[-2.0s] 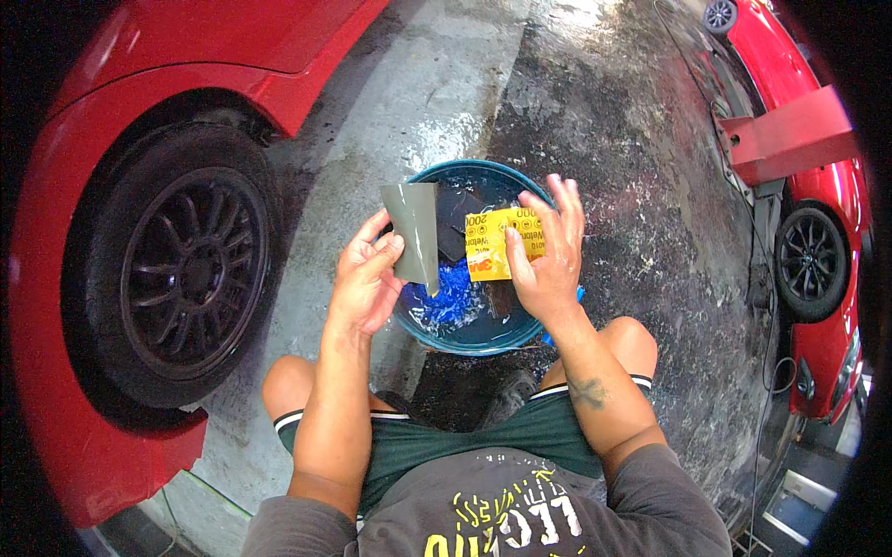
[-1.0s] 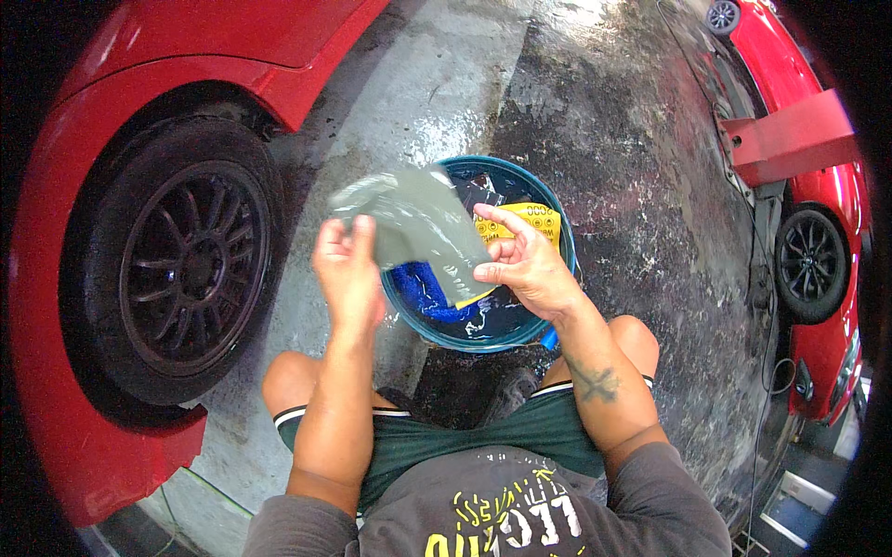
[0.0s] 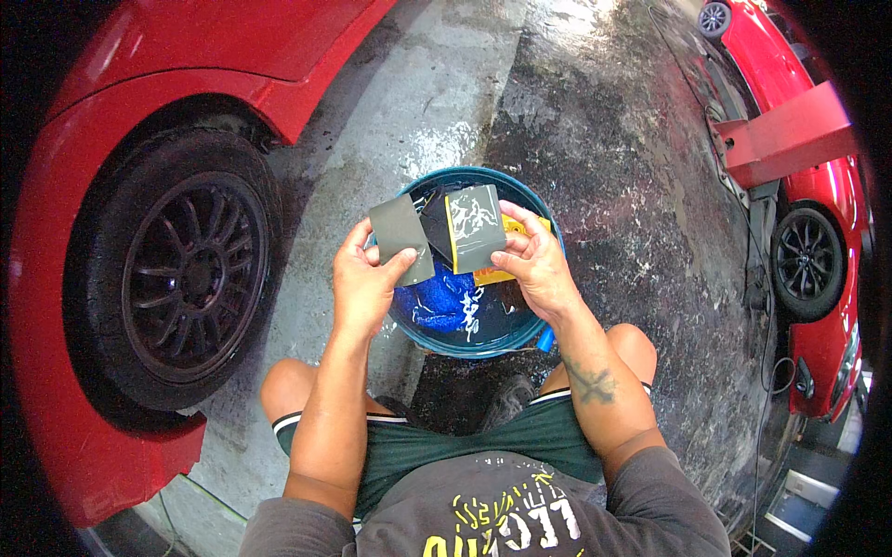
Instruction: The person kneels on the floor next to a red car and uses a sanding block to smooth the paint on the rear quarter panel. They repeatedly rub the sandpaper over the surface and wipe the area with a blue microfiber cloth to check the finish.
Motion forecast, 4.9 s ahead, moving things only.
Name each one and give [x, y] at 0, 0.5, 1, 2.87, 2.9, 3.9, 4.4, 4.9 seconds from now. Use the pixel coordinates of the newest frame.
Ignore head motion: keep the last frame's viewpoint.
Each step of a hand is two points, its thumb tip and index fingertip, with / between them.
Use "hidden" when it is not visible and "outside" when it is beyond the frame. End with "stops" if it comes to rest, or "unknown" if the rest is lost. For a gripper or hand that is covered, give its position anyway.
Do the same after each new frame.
gray folded sandpaper sheet: [400, 238] [402, 246] [403, 261] [436, 247] [437, 249] [410, 236] [377, 239] [341, 229]
yellow-backed sandpaper sheet: [475, 228] [472, 267] [480, 231] hidden hidden [424, 249] stops
yellow 3M sandpaper sheet: [519, 240] [519, 240] [519, 240] [519, 240] [519, 240] [519, 240] [495, 250] [525, 199]
left hand: [416, 253]/[395, 216] [428, 242]/[419, 231] [398, 232]/[418, 228] [447, 254]/[441, 250] [448, 256]/[441, 250] [407, 246]/[402, 235] [374, 233]/[370, 220] [348, 232]/[346, 218]
right hand: [492, 256]/[499, 205] [453, 305]/[465, 241] [514, 220]/[495, 218] [445, 282]/[461, 234] [445, 283]/[457, 239] [418, 326]/[414, 277] [517, 243]/[514, 213] [534, 207]/[542, 189]

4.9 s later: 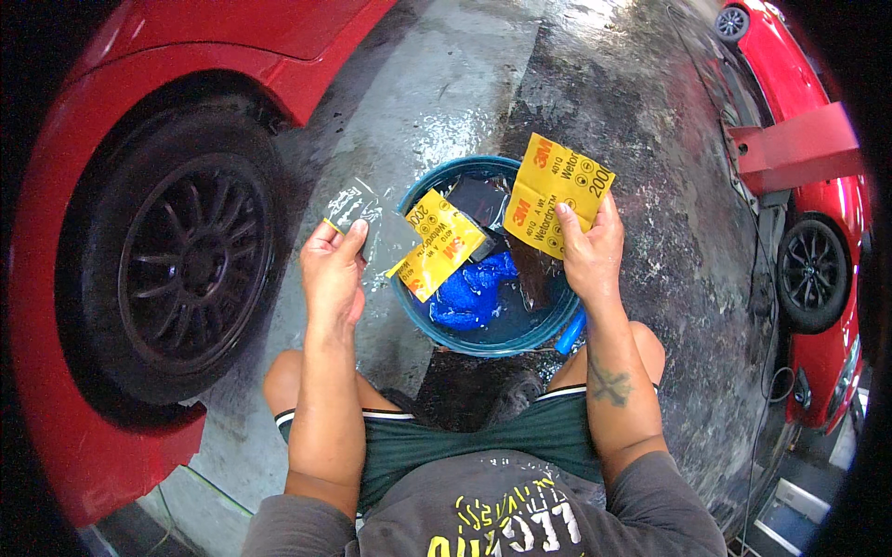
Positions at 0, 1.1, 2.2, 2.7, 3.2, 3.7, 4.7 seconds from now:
gray folded sandpaper sheet: [355, 216] [335, 225] [392, 202] [392, 199] [405, 186] [405, 187] hidden
yellow 3M sandpaper sheet: [557, 196] [519, 194] [510, 212] stops
gray folded sandpaper pad: hidden hidden hidden hidden hidden [520, 269] [493, 248]
left hand: [363, 220]/[361, 205] [353, 220]/[341, 209] [380, 204]/[383, 191] [380, 204]/[382, 193] [391, 197]/[395, 185] [392, 196]/[399, 186] [464, 269]/[465, 227]
right hand: [561, 203]/[568, 185] [538, 222]/[565, 175] [518, 289]/[525, 288] [533, 283]/[539, 281] [539, 304]/[544, 304] [533, 268]/[506, 265] [522, 229]/[484, 238]

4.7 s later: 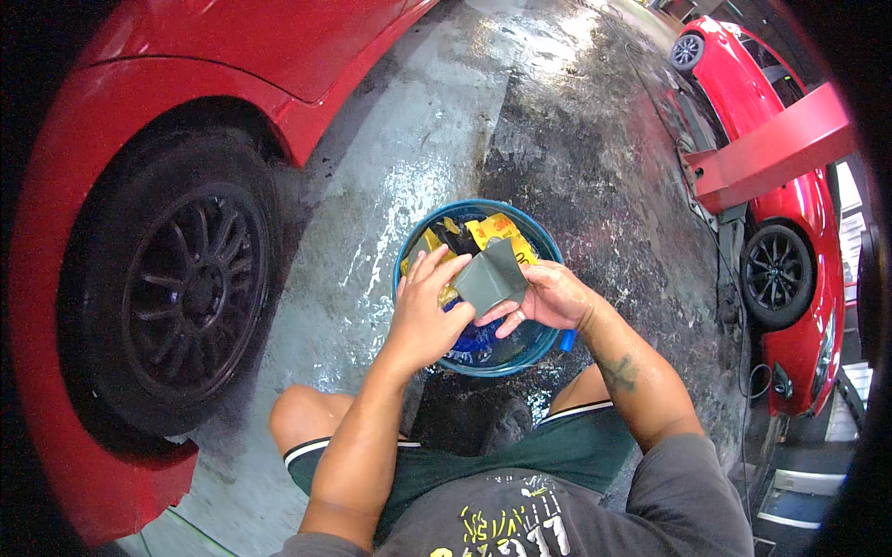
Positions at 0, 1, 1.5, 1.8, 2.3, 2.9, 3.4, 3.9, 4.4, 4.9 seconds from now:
gray folded sandpaper sheet: hidden [448, 247] [483, 303] [483, 303] hidden hidden hidden hidden hidden hidden
gray folded sandpaper pad: [489, 278] [532, 239] [507, 219] [494, 230] [494, 236] [534, 242] [527, 237] [536, 226] [545, 216] [554, 207]
blue microfiber cloth: [474, 341] [474, 341] [474, 341] [474, 341] [474, 341] [474, 341] [443, 302] [476, 296] [519, 262] [583, 147]
left hand: [465, 299]/[464, 261] [426, 248]/[428, 254] [432, 244]/[421, 230] [455, 340]/[439, 314] [442, 307]/[424, 295] [465, 276]/[470, 250] [439, 299]/[431, 300] [492, 323]/[467, 306] [497, 267]/[482, 256] [527, 122]/[522, 130]
right hand: [515, 261]/[480, 271] [507, 278]/[519, 259] [497, 217]/[496, 201] [501, 247]/[502, 234] [511, 251]/[507, 249] [546, 259]/[541, 243] [537, 249]/[534, 238] [524, 227]/[522, 224] [562, 235]/[558, 224] [555, 221]/[559, 220]

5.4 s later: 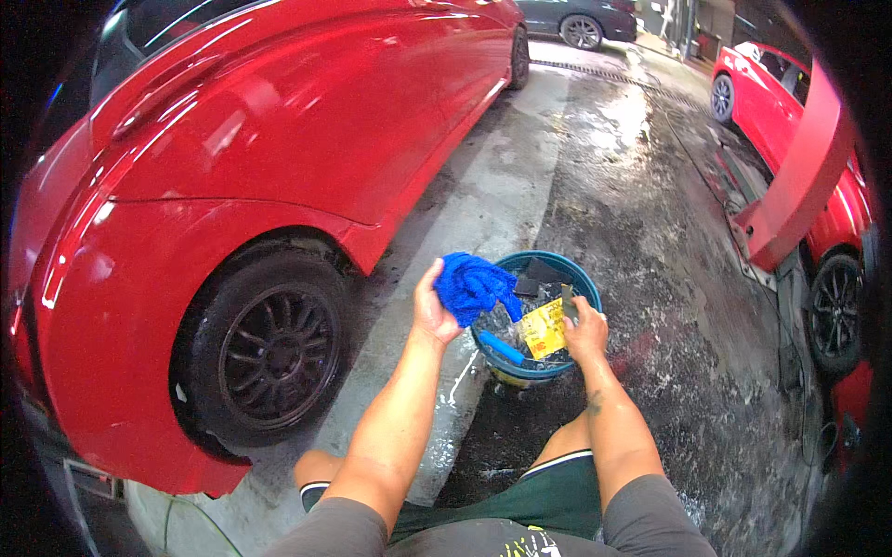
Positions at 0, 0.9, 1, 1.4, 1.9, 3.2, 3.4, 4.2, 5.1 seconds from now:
gray folded sandpaper pad: [569, 302] [551, 324] [541, 312] [523, 267] [384, 244] [201, 268] [226, 238] [241, 231] [147, 242]
blue microfiber cloth: [475, 288] [89, 211] [111, 206] [186, 211] [88, 284] [87, 300] [87, 296] [86, 303] [92, 291]
left hand: [439, 259]/[470, 257] [132, 216]/[117, 184] [166, 218]/[157, 185] [226, 236]/[234, 222] [100, 312]/[90, 276] [99, 311]/[88, 279] [100, 311]/[88, 278] [97, 312]/[86, 283] [105, 309]/[95, 280]
right hand: [567, 322]/[576, 303] [561, 331]/[571, 326] [548, 317]/[558, 311] [523, 271]/[533, 268] [380, 252]/[382, 247] [219, 263]/[187, 258] [243, 229]/[214, 224] [256, 228]/[230, 221] [164, 241]/[137, 225]

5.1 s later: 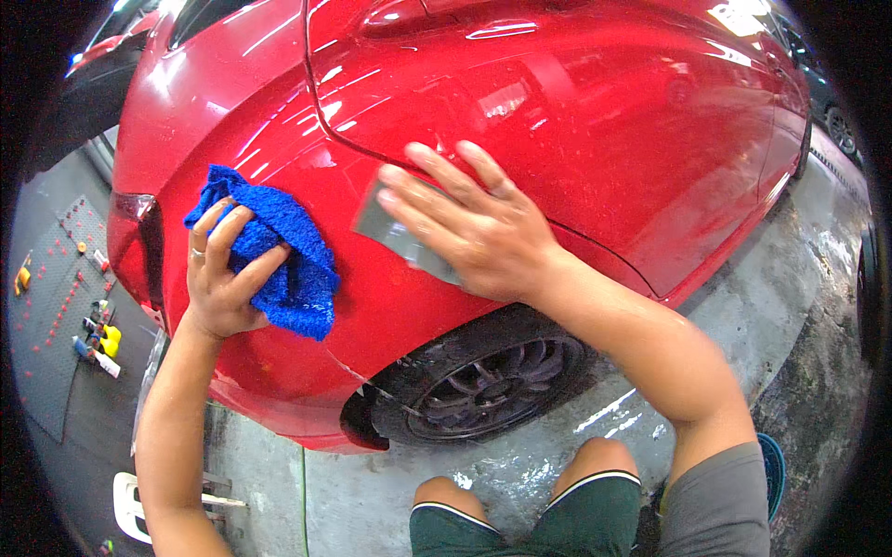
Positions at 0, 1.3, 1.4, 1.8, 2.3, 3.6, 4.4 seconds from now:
gray folded sandpaper pad: [404, 233] [350, 195] [414, 227] [425, 231] [403, 235] [308, 232] [299, 233]
blue microfiber cloth: [272, 251] [285, 239] [280, 239] [278, 241] [275, 241] [230, 280] [232, 280]
left hand: [289, 289]/[281, 249] [293, 290]/[292, 243] [296, 288]/[287, 242] [290, 292]/[285, 249] [289, 283]/[264, 252] [250, 307]/[226, 283] [253, 307]/[230, 281]
right hand: [436, 242]/[393, 196] [388, 221]/[345, 162] [441, 244]/[401, 189] [453, 248]/[418, 198] [419, 261]/[388, 202] [348, 240]/[304, 192] [340, 256]/[289, 194]

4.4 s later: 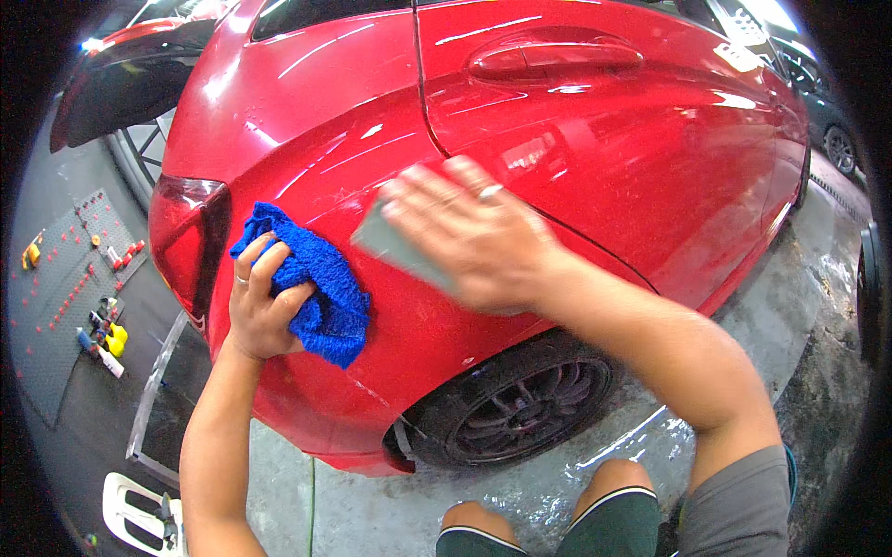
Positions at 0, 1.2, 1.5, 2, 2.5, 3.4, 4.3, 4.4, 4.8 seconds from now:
gray folded sandpaper pad: [400, 245] [475, 248] [478, 253] [456, 242] [566, 298] [601, 307] [544, 281] [485, 257] [475, 246]
blue microfiber cloth: [309, 284] [312, 285] [308, 286] [316, 285] [291, 290] [277, 296] [296, 290] [298, 292] [311, 287]
left hand: [325, 314]/[311, 284] [326, 312]/[309, 284] [323, 314]/[306, 283] [316, 309]/[305, 285] [297, 303]/[283, 283] [286, 309]/[266, 289] [300, 306]/[288, 286] [303, 307]/[290, 288] [319, 307]/[303, 285]
right hand: [435, 272]/[397, 207] [492, 281]/[473, 209] [495, 272]/[474, 212] [493, 266]/[460, 203] [589, 313]/[567, 274] [613, 318]/[593, 282] [568, 296]/[546, 250] [525, 280]/[494, 228] [515, 280]/[487, 218]

